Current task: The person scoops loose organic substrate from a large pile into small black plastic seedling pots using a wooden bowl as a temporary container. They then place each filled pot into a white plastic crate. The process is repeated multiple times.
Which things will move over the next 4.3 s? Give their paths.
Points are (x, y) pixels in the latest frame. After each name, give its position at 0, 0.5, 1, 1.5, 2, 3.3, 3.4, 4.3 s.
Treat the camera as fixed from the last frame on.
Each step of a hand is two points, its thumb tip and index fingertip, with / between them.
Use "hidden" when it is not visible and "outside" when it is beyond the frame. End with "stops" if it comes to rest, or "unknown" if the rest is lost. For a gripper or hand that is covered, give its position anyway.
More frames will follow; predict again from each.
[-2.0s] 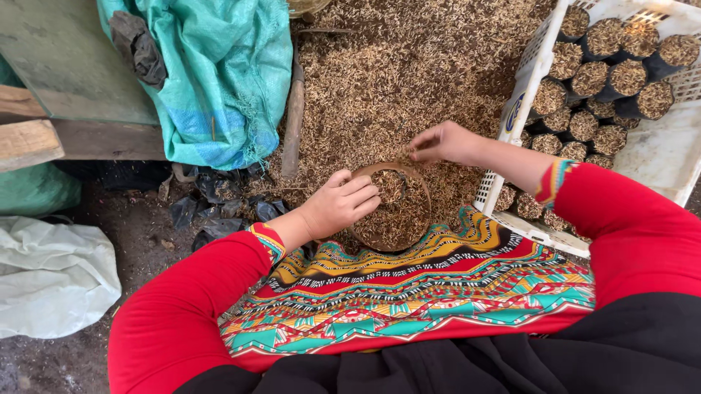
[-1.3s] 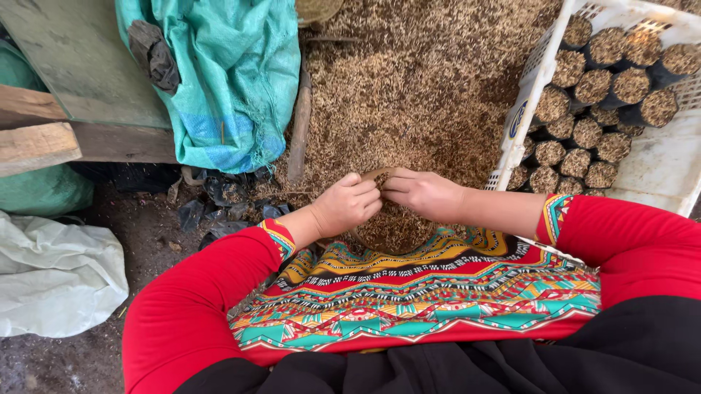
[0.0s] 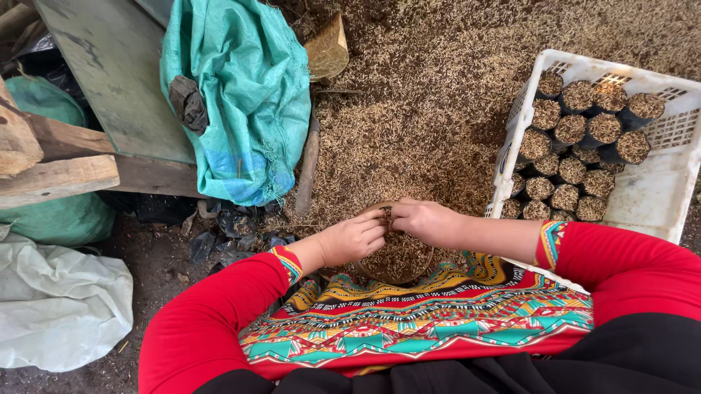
small black plastic seedling pot: (387, 214) (387, 220) (395, 225) (397, 205) (403, 214) (570, 153) (569, 151) (552, 161)
left hand: (371, 247)/(374, 241) (374, 240)/(381, 235) (378, 244)/(382, 240) (397, 206)/(388, 189) (396, 204)/(398, 200) (351, 239)/(344, 217) (352, 239)/(344, 216) (268, 206)/(267, 197)
right hand: (411, 232)/(398, 227) (402, 231)/(398, 227) (403, 222)/(400, 222) (400, 211)/(398, 196) (403, 208)/(397, 204) (575, 154)/(561, 166) (577, 150)/(563, 161) (547, 224)/(548, 217)

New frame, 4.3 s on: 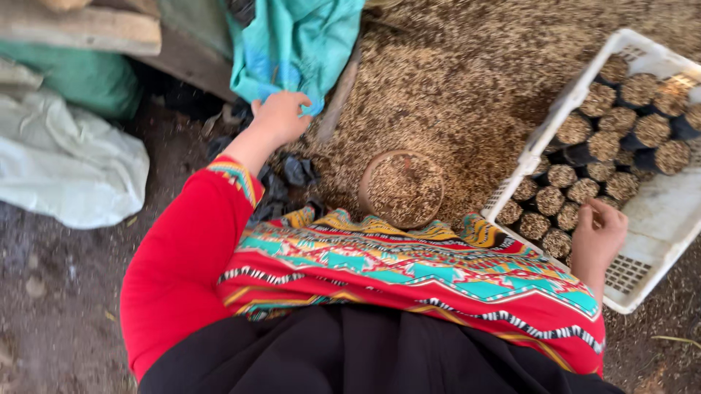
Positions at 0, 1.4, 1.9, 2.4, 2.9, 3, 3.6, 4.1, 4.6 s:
small black plastic seedling pot: hidden (345, 103) (390, 86) (396, 89) (388, 93) (391, 96) (379, 98) (406, 139) (421, 164)
left hand: (306, 118)/(307, 109) (339, 88)/(334, 81) (380, 87)/(378, 72) (389, 94)/(389, 74) (378, 98)/(379, 72) (381, 103)/(382, 77) (366, 103)/(371, 98) (390, 135)/(401, 132) (406, 159)/(420, 153)
right hand: (584, 209)/(588, 202) (352, 118)/(357, 97) (405, 96)/(405, 83) (395, 101)/(402, 70) (404, 98)/(407, 92) (395, 103)/(405, 82) (407, 94)/(407, 94) (454, 120)/(453, 121) (464, 111)/(468, 96)

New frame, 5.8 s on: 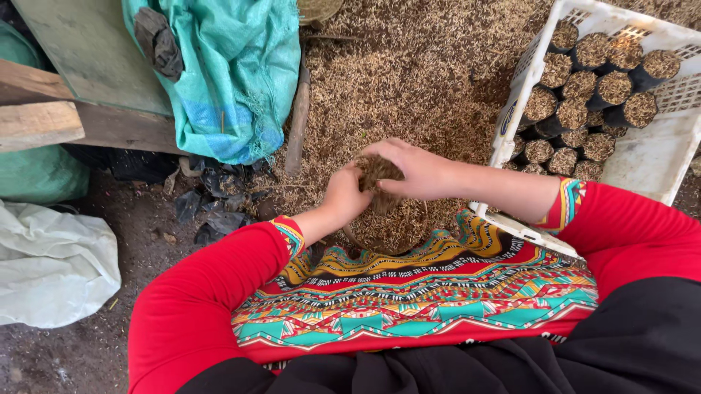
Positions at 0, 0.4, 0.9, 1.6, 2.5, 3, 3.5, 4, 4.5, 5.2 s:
small black plastic seedling pot: (380, 188) (382, 184) (383, 158) (375, 153) (380, 159) (376, 154) (368, 155) (373, 155) stops
round brown wooden bowl: (387, 211) (387, 209) (383, 186) stops
left hand: (368, 190)/(367, 177) (367, 187)/(374, 170) (372, 160)/(381, 140) (366, 163)/(374, 142) (362, 158)/(372, 149) (362, 162)/(372, 137) (368, 165)/(368, 157) (369, 163)/(371, 135) (360, 155)/(366, 144) (365, 153)/(357, 153)
right hand: (382, 183)/(365, 154) (409, 278)/(398, 272) (398, 233)/(385, 230) (404, 174)/(383, 164) (417, 137)/(425, 146) (396, 120)/(392, 114) (388, 152)/(373, 129) (396, 158)/(386, 155) (433, 126)/(390, 104) (412, 134)/(405, 128)

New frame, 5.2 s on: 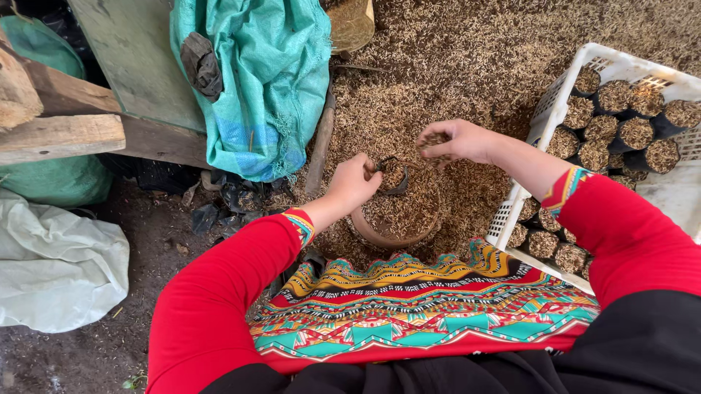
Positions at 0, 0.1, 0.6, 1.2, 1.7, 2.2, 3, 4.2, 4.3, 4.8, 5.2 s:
small black plastic seedling pot: (391, 176) (391, 174) (383, 180) (388, 179) (385, 173) (388, 180) (386, 179) (386, 186) stops
left hand: (380, 174)/(371, 173) (379, 174)/(369, 179) (376, 174)/(379, 174) (382, 181)/(385, 189) (377, 177)/(367, 188) (384, 201)/(398, 185) (374, 174)/(370, 171) (378, 181)/(379, 190) (376, 179)/(381, 187) (371, 179)/(379, 189) (372, 177)/(369, 189)
right hand: (425, 157)/(418, 151) (413, 160)/(404, 153) (400, 183)/(386, 172) (396, 186)/(389, 170) (407, 156)/(394, 156) (460, 206)/(443, 182) (396, 179)/(382, 162) (393, 180)/(383, 169) (396, 190)/(382, 177) (402, 191)/(389, 184) (404, 181)/(389, 178)

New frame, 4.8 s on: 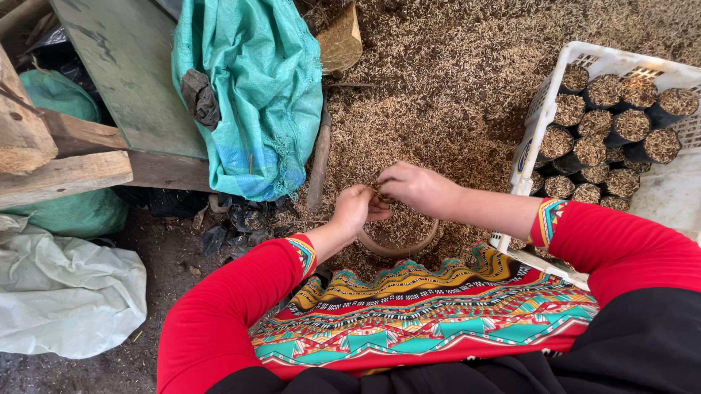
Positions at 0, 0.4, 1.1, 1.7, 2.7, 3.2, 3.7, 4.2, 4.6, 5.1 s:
small black plastic seedling pot: (381, 198) (382, 195) (385, 186) (387, 193) (379, 187) (382, 187) (378, 181) (385, 183) (391, 175) (628, 157)
left hand: (369, 188)/(378, 197) (370, 186)/(368, 198) (372, 205)/(377, 199) (372, 208)/(377, 200) (369, 211)/(377, 198) (367, 210)/(371, 205) (371, 199)/(362, 186) (374, 172)/(374, 164) (374, 163)/(379, 166) (329, 203)/(334, 201)
right hand: (398, 198)/(385, 192) (401, 188)/(386, 186) (405, 190)/(398, 179) (394, 192)/(387, 189) (395, 197)/(388, 194) (388, 193)/(382, 188) (384, 177)/(379, 167) (382, 173)/(380, 165) (400, 161)/(397, 162) (654, 154)/(644, 154)

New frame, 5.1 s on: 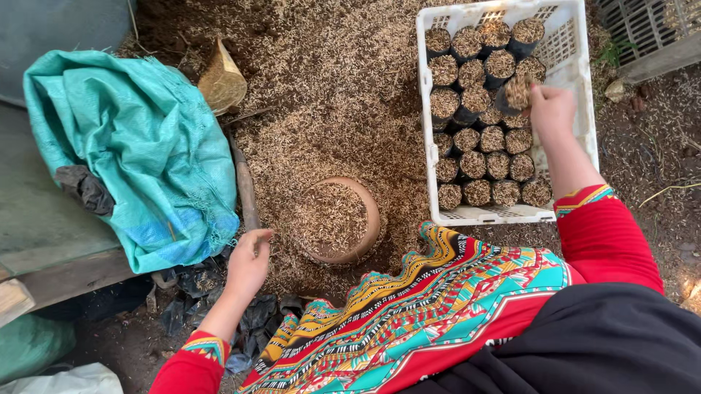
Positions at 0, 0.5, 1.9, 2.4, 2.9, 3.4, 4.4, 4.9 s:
small black plastic seedling pot: (517, 95) (502, 94) (488, 101) stops
small hoe with wooden handle: (244, 182) (244, 182) (256, 179) (318, 159) (363, 154) (361, 63) outside (376, 80)
left hand: (265, 240)/(271, 235) (291, 255)/(283, 265) (264, 199)/(279, 210) (325, 200)/(350, 221) (312, 240)/(303, 238) (293, 196)/(289, 189) (299, 197)/(296, 191) (298, 197)/(295, 190)
right hand: (533, 87)/(527, 89) (509, 85)/(510, 102) (327, 211)/(317, 205) (326, 182)/(326, 185) (376, 188)/(378, 188) (385, 118)/(386, 95) (375, 36)/outside (398, 122)/(393, 68)

